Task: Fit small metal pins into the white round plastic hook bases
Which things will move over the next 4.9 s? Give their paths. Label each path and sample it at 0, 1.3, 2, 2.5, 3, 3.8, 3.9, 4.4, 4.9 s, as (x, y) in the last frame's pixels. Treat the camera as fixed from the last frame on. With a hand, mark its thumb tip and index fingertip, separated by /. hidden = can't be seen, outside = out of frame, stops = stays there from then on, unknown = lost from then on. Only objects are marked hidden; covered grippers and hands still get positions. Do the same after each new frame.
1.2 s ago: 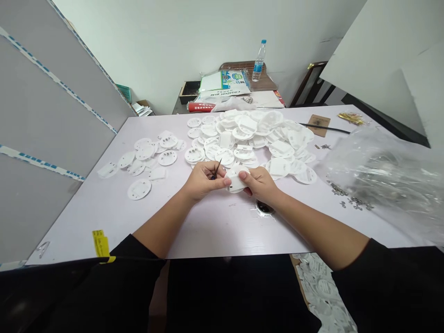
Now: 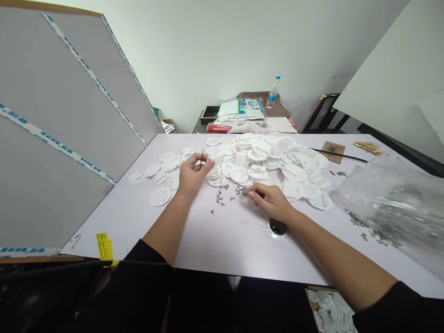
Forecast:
thin metal hand tool: (201, 158) hidden (234, 186) (245, 192) (246, 192) (232, 175) (233, 176) (236, 177) (236, 179)
white round plastic hook base: hidden hidden (263, 179) (264, 176) (264, 176) (254, 184) (253, 185) (255, 184) (250, 184)
left hand: (214, 161)/(208, 162) (191, 174)/(187, 174) (236, 189)/(241, 188) (245, 194)/(247, 193) (244, 196)/(244, 197) (243, 182)/(239, 182) stops
right hand: (249, 193)/(248, 196) (250, 193)/(251, 199) (261, 180)/(264, 176) (263, 176)/(264, 171) (264, 176)/(263, 171) (255, 188)/(252, 172) (254, 190)/(250, 174) (252, 189)/(257, 176) (251, 189)/(257, 180)

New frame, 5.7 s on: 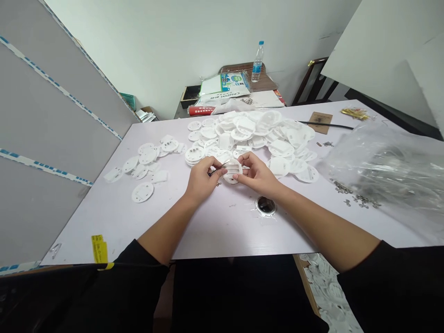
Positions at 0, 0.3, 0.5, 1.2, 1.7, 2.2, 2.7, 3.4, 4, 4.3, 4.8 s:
thin metal hand tool: (220, 166) (217, 162) (220, 165) (223, 175) (227, 185) (227, 186) (229, 186) (223, 179) (215, 179) (213, 181) (203, 173)
white round plastic hook base: (232, 171) (234, 170) (236, 173) (240, 180) (240, 185) (240, 186) (239, 187) (245, 171) (235, 172) (232, 172) (241, 163)
left hand: (225, 170)/(220, 172) (226, 168)/(220, 166) (228, 169)/(225, 164) (229, 179)/(231, 172) (223, 185)/(229, 186) (223, 185)/(229, 187) (225, 185)/(228, 190) (230, 182)/(234, 174) (231, 185)/(228, 180) (226, 179)/(223, 177) (211, 177)/(212, 176)
right hand: (232, 178)/(239, 166) (236, 175)/(240, 163) (234, 178)/(237, 167) (233, 194)/(236, 175) (236, 198)/(237, 183) (236, 197)/(236, 184) (236, 196)/(238, 186) (234, 178)/(238, 170) (244, 163)/(230, 177) (240, 165)/(226, 176) (236, 169)/(236, 162)

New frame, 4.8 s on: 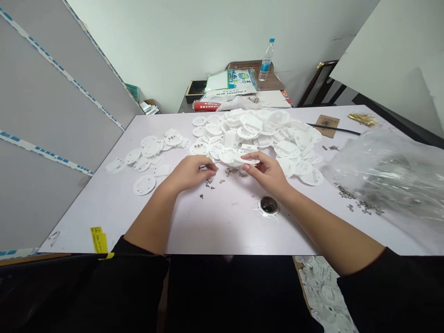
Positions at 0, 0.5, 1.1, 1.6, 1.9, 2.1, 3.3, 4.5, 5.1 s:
thin metal hand tool: (207, 168) (214, 179) (213, 168) (218, 171) (218, 172) (219, 173) (226, 175) (229, 187) (230, 188)
white round plastic hook base: (247, 161) (244, 163) (236, 172) (235, 176) (235, 177) (234, 177) (239, 181) (242, 186) (242, 186)
left hand: (215, 173)/(216, 172) (213, 188)/(214, 187) (223, 173)/(220, 169) (224, 174)/(227, 173) (224, 176)/(226, 176) (226, 176)/(226, 176) (234, 179)/(230, 172) (226, 185)/(233, 188) (226, 186)/(234, 189)
right hand: (242, 167)/(242, 160) (240, 173)/(241, 162) (236, 182)/(234, 170) (236, 185)/(232, 171) (236, 185)/(232, 171) (236, 186)/(233, 172) (240, 187)/(237, 174) (246, 194)/(241, 186) (246, 194)/(242, 187)

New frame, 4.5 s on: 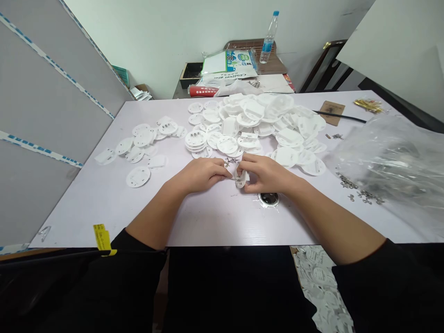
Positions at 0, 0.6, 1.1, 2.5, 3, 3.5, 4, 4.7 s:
thin metal hand tool: (228, 178) (228, 179) (228, 178) (229, 179) (230, 179) (230, 179) (222, 162) (218, 157)
white round plastic hook base: (241, 177) (241, 177) (241, 176) (240, 176) (242, 176) (241, 176) (243, 157) (239, 162)
left hand: (224, 176)/(232, 179) (224, 177)/(232, 180) (224, 176)/(232, 180) (221, 176)/(228, 183) (221, 177)/(228, 184) (222, 175)/(230, 181) (236, 171)/(234, 162) (230, 169)/(222, 168)
right hand: (245, 185)/(240, 177) (245, 185)/(241, 177) (245, 185)/(243, 178) (244, 186)/(245, 180) (245, 186)/(246, 181) (246, 185)/(246, 180) (240, 162)/(237, 158) (236, 169)/(256, 176)

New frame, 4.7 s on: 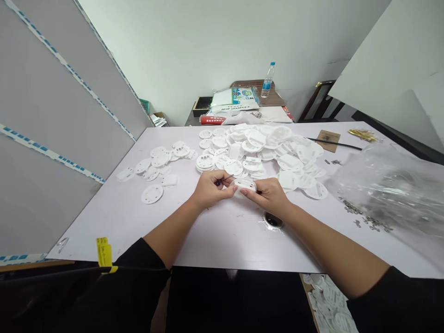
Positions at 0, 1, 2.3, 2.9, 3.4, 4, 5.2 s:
thin metal hand tool: (226, 179) (207, 162) (170, 168) (172, 172) (167, 171) (227, 185) (221, 180)
white round plastic hook base: (245, 184) (202, 158) (201, 151) stops
white round plastic hook base: (170, 179) (170, 179) hidden hidden hidden (245, 186) (245, 180)
left hand: (237, 190)/(229, 189) (212, 163)/(209, 159) (178, 177)/(170, 173) (174, 187)/(169, 177) (174, 186)/(165, 174) (239, 193)/(242, 177) (223, 184)/(221, 185)
right hand: (242, 190)/(260, 198) (248, 183)/(242, 189) (250, 181)/(244, 188) (251, 180)/(245, 189) (251, 181)/(245, 189) (241, 183)/(235, 178) (249, 175)/(245, 172)

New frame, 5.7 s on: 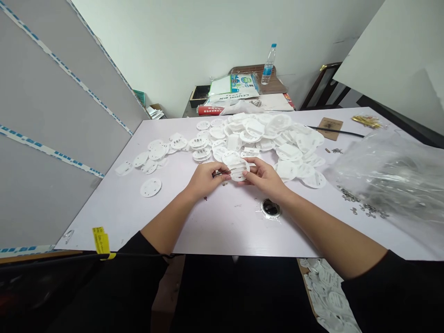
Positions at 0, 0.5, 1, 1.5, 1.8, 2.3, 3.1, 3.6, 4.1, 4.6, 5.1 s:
thin metal hand tool: (221, 173) (221, 175) (219, 169) (228, 170) (232, 177) (232, 179) (234, 189) (234, 190) (233, 190) (232, 191) (234, 188)
white round plastic hook base: (238, 169) (235, 170) (237, 168) (239, 172) (242, 178) (247, 181) (246, 186) stops
left hand: (230, 176)/(229, 176) (231, 177)/(227, 177) (229, 172)/(223, 167) (236, 177)/(230, 165) (239, 185)/(234, 172) (231, 182)/(239, 178) (231, 187)/(239, 190) (231, 187)/(240, 191) (232, 188)/(239, 191) (230, 188)/(236, 194) (229, 187)/(240, 190)
right hand: (240, 172)/(240, 162) (239, 178)/(236, 164) (242, 175)/(239, 160) (239, 192)/(237, 159) (237, 199)/(237, 167) (240, 199)/(238, 173) (242, 195)/(242, 183) (242, 195)/(243, 183) (241, 194)/(244, 184) (240, 193)/(246, 186) (241, 193)/(248, 185)

